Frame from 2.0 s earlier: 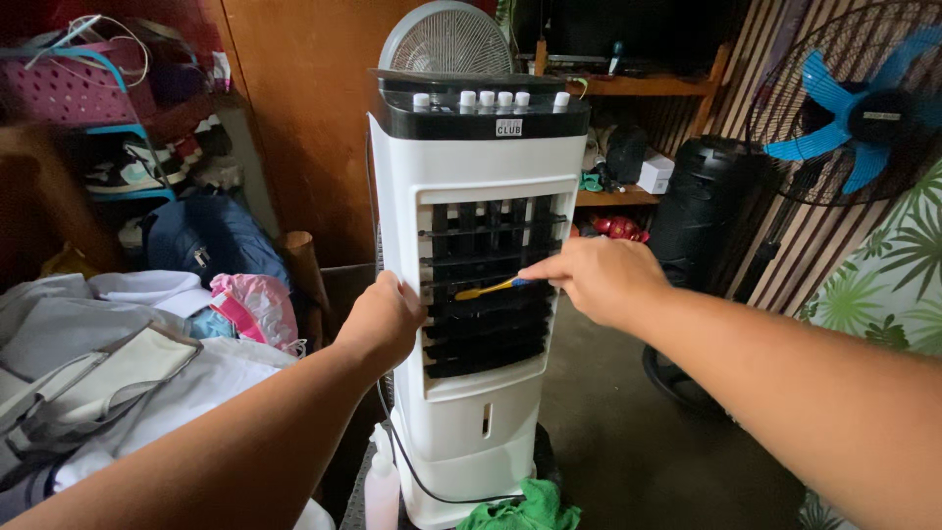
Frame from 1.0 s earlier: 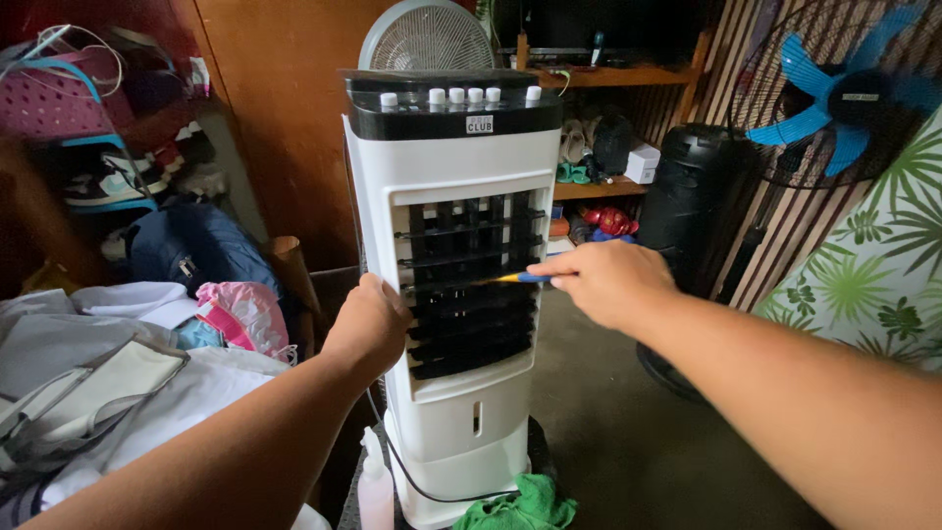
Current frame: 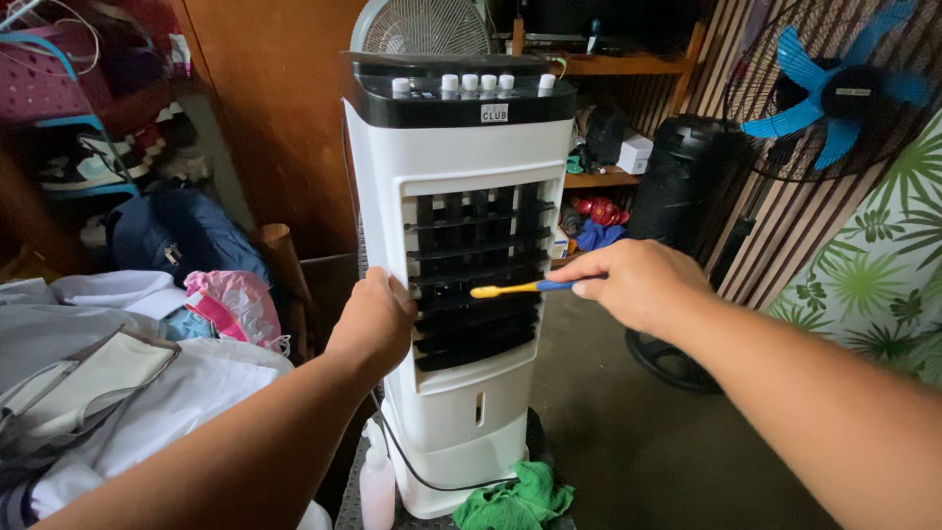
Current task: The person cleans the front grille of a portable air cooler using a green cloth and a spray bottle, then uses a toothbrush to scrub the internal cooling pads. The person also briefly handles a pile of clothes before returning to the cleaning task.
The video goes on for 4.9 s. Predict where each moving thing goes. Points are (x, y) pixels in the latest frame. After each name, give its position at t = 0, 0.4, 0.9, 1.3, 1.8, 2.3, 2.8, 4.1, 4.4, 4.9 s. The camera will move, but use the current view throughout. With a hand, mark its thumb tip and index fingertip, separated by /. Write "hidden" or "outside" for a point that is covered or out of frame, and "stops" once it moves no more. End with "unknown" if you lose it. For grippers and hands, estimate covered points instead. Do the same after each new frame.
yellow and blue toothbrush: (533, 287) (488, 282) (461, 292) (508, 311) (486, 295) (462, 299) (469, 315) (487, 314) (482, 329) (474, 311)
white and black portable air cooler: (464, 287) (466, 287) (465, 286) (469, 276) (470, 274) (467, 281) (473, 282) (436, 283) stops
left hand: (410, 303)/(388, 293) (410, 304)/(389, 295) (408, 303)/(387, 293) (408, 309)/(389, 293) (412, 319)/(390, 293) (411, 320)/(389, 293) (415, 306)/(395, 301) (492, 303)/(508, 321) (490, 317)/(505, 344) (381, 351)/(372, 354)
right hand: (580, 289)/(562, 276) (527, 280)/(511, 274) (506, 301)/(492, 288) (559, 324)/(538, 312) (509, 304)/(498, 291) (496, 292)/(494, 290) (509, 320)/(509, 314) (621, 238)/(625, 231) (552, 320)/(541, 318) (504, 318)/(482, 304)

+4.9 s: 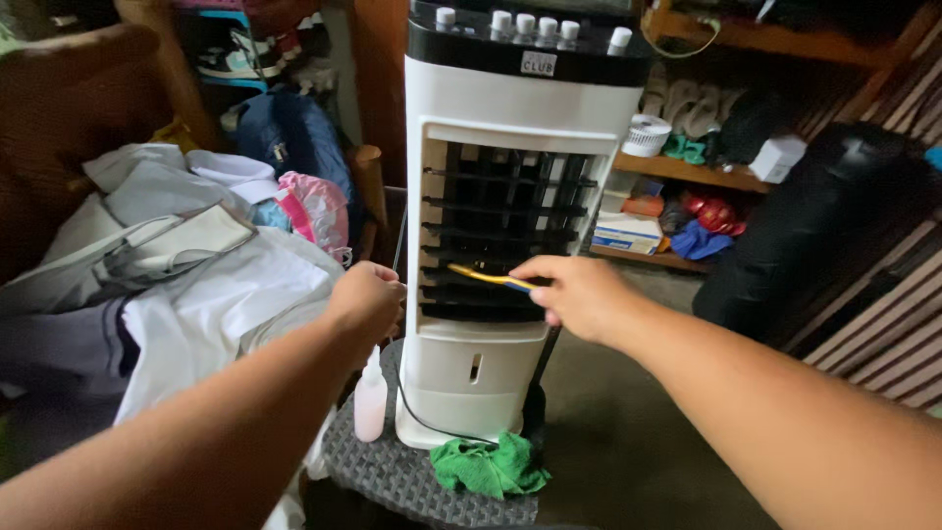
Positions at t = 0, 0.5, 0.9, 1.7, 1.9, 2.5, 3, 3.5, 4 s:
yellow and blue toothbrush: (503, 280) (503, 268) (474, 264) (505, 278) (508, 291) (517, 294) (554, 270) (576, 279) (590, 320)
left hand: (413, 290)/(407, 290) (421, 267)/(403, 248) (420, 269)/(406, 247) (418, 263)/(402, 242) (414, 263)/(401, 244) (405, 257)/(394, 240) (425, 293)/(429, 237) (428, 292)/(439, 246) (437, 296)/(452, 246)
right hand: (532, 296)/(516, 275) (526, 273)/(518, 268) (503, 273)/(502, 266) (531, 293)/(523, 283) (544, 330)/(518, 298) (546, 338)/(526, 308) (564, 303)/(553, 274) (579, 312)/(570, 276) (614, 349)/(599, 315)

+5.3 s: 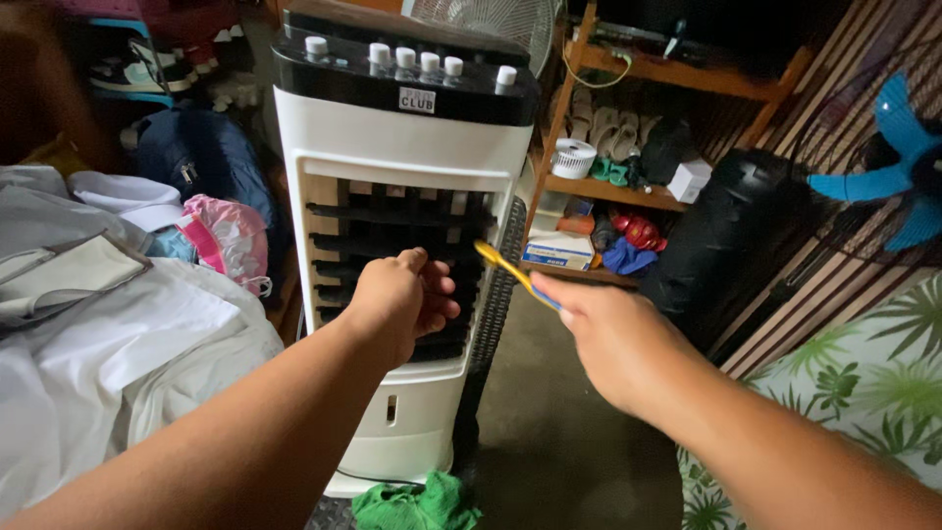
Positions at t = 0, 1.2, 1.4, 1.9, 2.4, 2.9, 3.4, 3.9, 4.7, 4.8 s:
yellow and blue toothbrush: (521, 277) (514, 235) (503, 234) (438, 259) (442, 266) (561, 269) (542, 275) (510, 279) (439, 286) (448, 289)
left hand: (417, 252)/(440, 273) (398, 222)/(421, 242) (397, 225)/(420, 245) (358, 288)/(372, 292) (360, 290)/(375, 292) (398, 265)/(409, 264) (393, 277)/(401, 274) (384, 290)/(390, 284) (379, 302)/(388, 281) (380, 303)/(386, 279)
right hand: (555, 307)/(532, 272) (519, 254)/(510, 264) (521, 264)/(509, 260) (453, 310)/(439, 267) (458, 329)/(450, 277) (557, 317)/(557, 273) (537, 323)/(536, 276) (529, 331)/(521, 285) (467, 345)/(459, 302) (477, 340)/(470, 297)

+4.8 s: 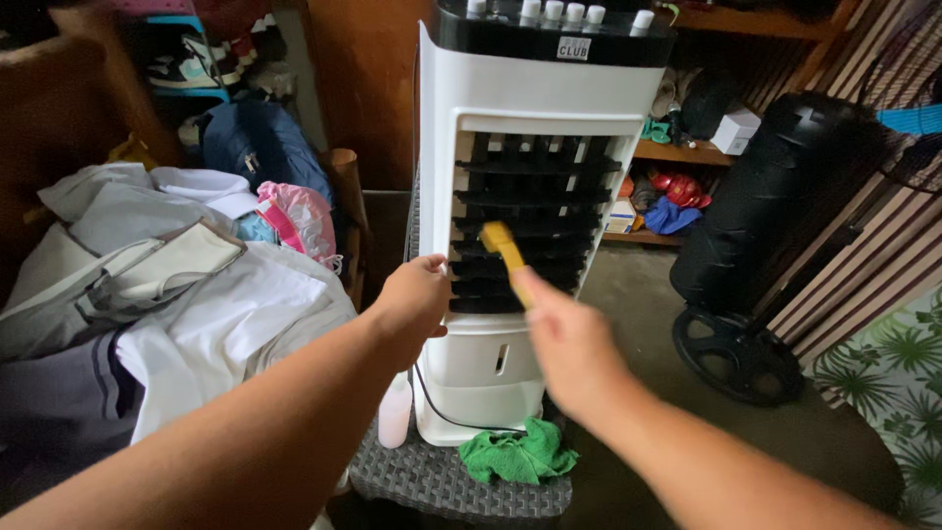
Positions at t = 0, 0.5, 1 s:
right hand: (546, 316)/(536, 274) (536, 325)/(521, 286) (537, 328)/(527, 287)

